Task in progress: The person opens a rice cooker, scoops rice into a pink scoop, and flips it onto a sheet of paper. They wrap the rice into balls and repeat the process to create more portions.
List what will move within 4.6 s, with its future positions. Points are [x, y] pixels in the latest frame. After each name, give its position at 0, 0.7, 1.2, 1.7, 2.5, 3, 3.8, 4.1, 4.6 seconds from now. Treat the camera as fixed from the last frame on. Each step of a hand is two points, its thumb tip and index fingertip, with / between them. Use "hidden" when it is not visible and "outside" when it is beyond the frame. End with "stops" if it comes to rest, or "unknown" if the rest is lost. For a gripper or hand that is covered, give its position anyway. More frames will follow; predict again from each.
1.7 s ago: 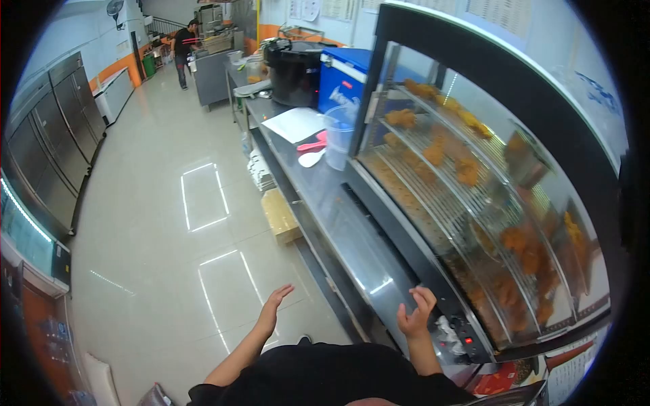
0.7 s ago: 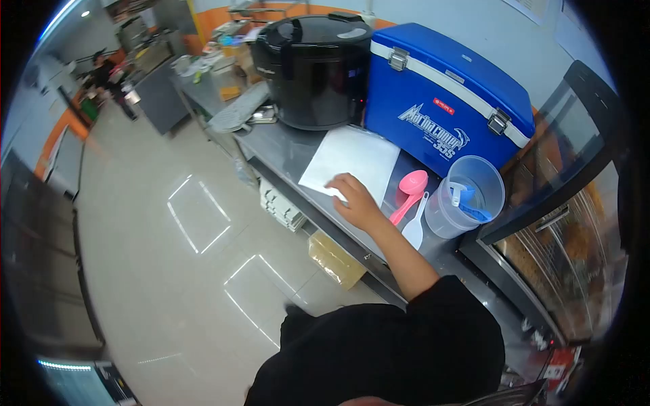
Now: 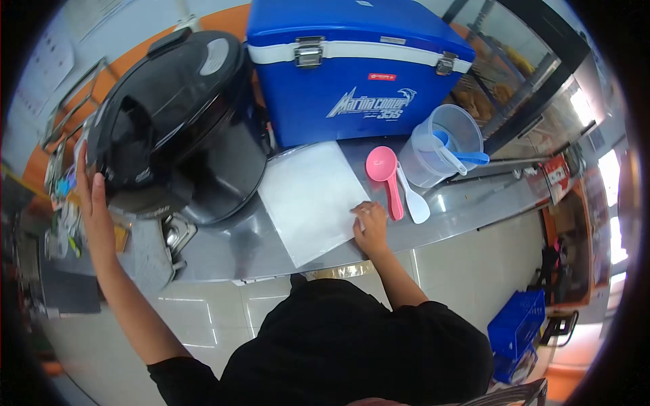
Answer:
black rice cooker lid: [168, 101] [155, 79] outside outside stops
pink rice scoop: [384, 173] [384, 173] [384, 173] [384, 173] [386, 171] [355, 198] [372, 207] [391, 221] [386, 215]
stack of white wrapping papers: [313, 201] [313, 201] [313, 201] [313, 201] [313, 201] [313, 201] [321, 209] [339, 220] [338, 207]
clear plastic bag: hidden hidden hidden hidden hidden [286, 141] [297, 152] [320, 265] [335, 149]
left hand: [95, 178]/[82, 148] [47, 67]/[68, 47] unknown
right hand: [358, 221]/[354, 212] [186, 121]/[170, 76] unknown

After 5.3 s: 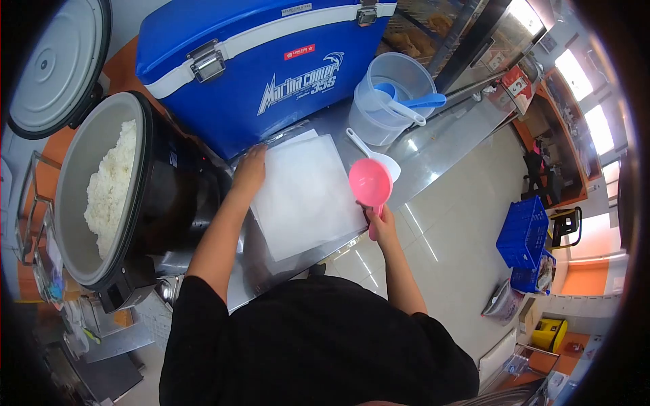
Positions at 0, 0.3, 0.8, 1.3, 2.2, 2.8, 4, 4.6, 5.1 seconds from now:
pink rice scoop: [371, 187] [354, 192] [355, 192] [363, 162] stops
stack of white wrapping papers: [305, 195] [304, 197] [309, 193] [306, 183] [262, 207] stops
clear plastic bag: [289, 134] [289, 138] [292, 135] [282, 140] [333, 214] [308, 222] [306, 225] [315, 217] [296, 227]
white paper sheet: hidden hidden hidden hidden [337, 209] [315, 205] [313, 207] [301, 212] [315, 207]
left hand: [265, 164]/[266, 147] [266, 168]/[268, 153] [278, 175]/[280, 157] [331, 242]/[332, 215] [320, 235]/[316, 225] [305, 215]/[302, 215] [304, 214]/[300, 213] [303, 229]/[299, 201] [286, 242]/[275, 197]
right hand: [365, 211]/[366, 199] [365, 217]/[362, 204] [366, 213]/[364, 203] [373, 186]/[377, 168] [341, 229]/[342, 225] [322, 238]/[315, 229] [328, 235]/[318, 235] [327, 203]/[317, 199] [353, 138]/[339, 135]

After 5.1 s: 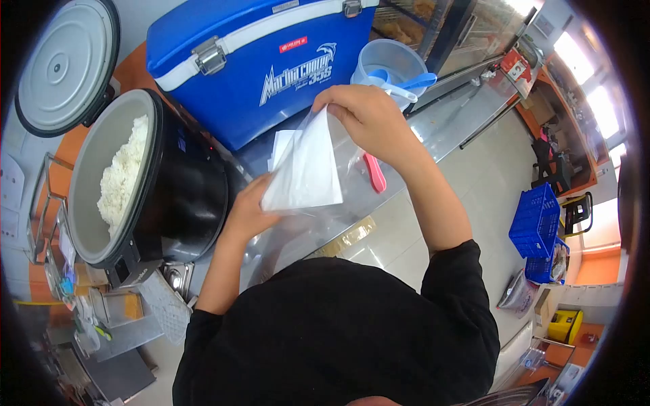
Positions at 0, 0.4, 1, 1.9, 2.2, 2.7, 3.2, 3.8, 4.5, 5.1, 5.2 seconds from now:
pink rice scoop: [374, 173] [374, 173] [374, 173] [374, 173] [374, 173] [374, 173] [374, 173] [374, 173] [374, 173] [374, 173] [346, 138]
stack of white wrapping papers: [281, 149] [281, 149] [281, 149] [281, 149] [281, 149] [281, 149] [288, 180] [281, 192] [291, 186] stops
clear plastic bag: [300, 208] [331, 201] [337, 220] [311, 236] [316, 246] [305, 238] [308, 248] [315, 117] stops
white paper sheet: [308, 171] [349, 157] [567, 110] [268, 102] [272, 183] [279, 180] [289, 181] [282, 194] [292, 186] stops
left hand: [287, 216]/[276, 175] [296, 212]/[289, 185] [271, 221]/[284, 210] [289, 243]/[303, 236] [295, 247]/[300, 242] [283, 257]/[284, 252] [263, 215]/[239, 202] [259, 243]/[247, 228] [277, 228]/[262, 217] [275, 224]/[247, 207] [275, 225]/[246, 204]
right hand: [338, 105]/[325, 103] [384, 91]/[370, 80] unknown

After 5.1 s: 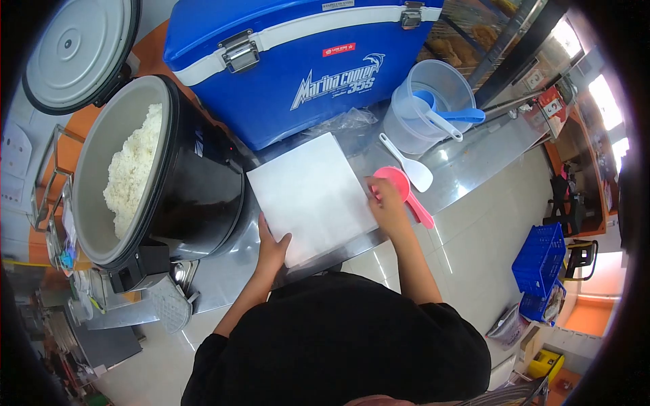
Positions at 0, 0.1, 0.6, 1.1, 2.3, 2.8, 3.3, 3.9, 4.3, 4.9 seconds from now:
pink rice scoop: [396, 188] [393, 187] [411, 148] [119, 182] [112, 178] [109, 202] [102, 214] [112, 230] [107, 230] [112, 214]
stack of white wrapping papers: [312, 200] [312, 200] [270, 224] stops
white paper sheet: [312, 198] [312, 198] [268, 224] stops
left hand: [289, 236]/[262, 213] [289, 237]/[262, 210] [192, 295]/[192, 296] [144, 314]/[140, 310] [143, 314]/[141, 305] [146, 310]/[143, 303] [146, 312]/[145, 306] [147, 308]/[144, 302] [157, 301]/[151, 297] [161, 301]/[155, 295]
right hand: [374, 200]/[376, 180] [402, 197]/[408, 180] [400, 175]/[396, 183] [124, 154]/[119, 156] [113, 152]/[111, 152] [116, 191]/[117, 178] [108, 198]/[107, 193] [121, 220]/[124, 209] [117, 219]/[119, 206] [124, 203]/[123, 190]

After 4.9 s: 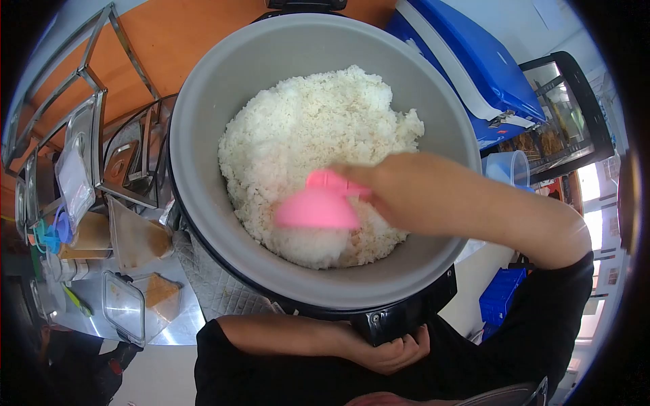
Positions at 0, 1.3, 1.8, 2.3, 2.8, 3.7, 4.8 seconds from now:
pink rice scoop: [318, 205] [261, 152] [287, 168] [332, 223] [310, 203] [513, 145] [430, 219]
ball of white rice: hidden [255, 170] [291, 204] [329, 243] [302, 216] [505, 125] hidden
left hand: [402, 330]/[409, 325] [408, 339]/[411, 331] [411, 337]/[410, 332] [413, 335]/[410, 330] [417, 334]/[414, 330] [434, 299]/[442, 291] [404, 254]/[404, 231]
right hand: [374, 197]/[343, 169] [312, 162]/[283, 126] [347, 180]/[307, 143] [393, 228]/[353, 194] [371, 224]/[340, 189] [530, 180]/[523, 183] [444, 235]/[449, 212]

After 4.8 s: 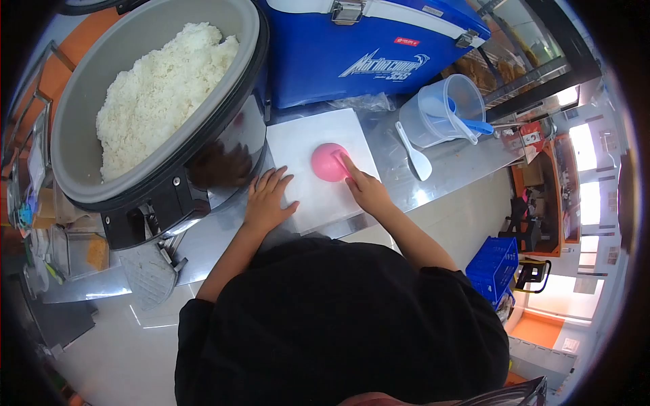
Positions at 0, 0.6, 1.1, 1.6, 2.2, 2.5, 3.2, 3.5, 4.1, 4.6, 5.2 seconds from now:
pink rice scoop: [330, 162] [332, 166] [330, 161] [326, 165] [347, 158] [394, 132] [384, 133] stops
white paper sheet: [317, 171] [317, 171] [317, 171] [317, 171] [317, 171] [317, 171] [345, 160] [346, 162] [338, 158] stops
left hand: [295, 203]/[290, 177] [359, 223]/[368, 207] [327, 172]/[336, 165] [323, 134]/[324, 123] [330, 126]/[332, 118] [318, 206]/[316, 197] [320, 200]/[317, 193] [311, 209]/[310, 205] [304, 141]/[304, 126] [310, 130]/[310, 124] [311, 140]/[308, 135]
right hand: [351, 181]/[350, 152] [363, 174]/[346, 161] [358, 167]/[346, 146] [352, 176]/[342, 152] [371, 181]/[376, 154] [403, 165]/[406, 139] [371, 178]/[370, 175] [378, 182]/[373, 178] [352, 190]/[340, 175] stops

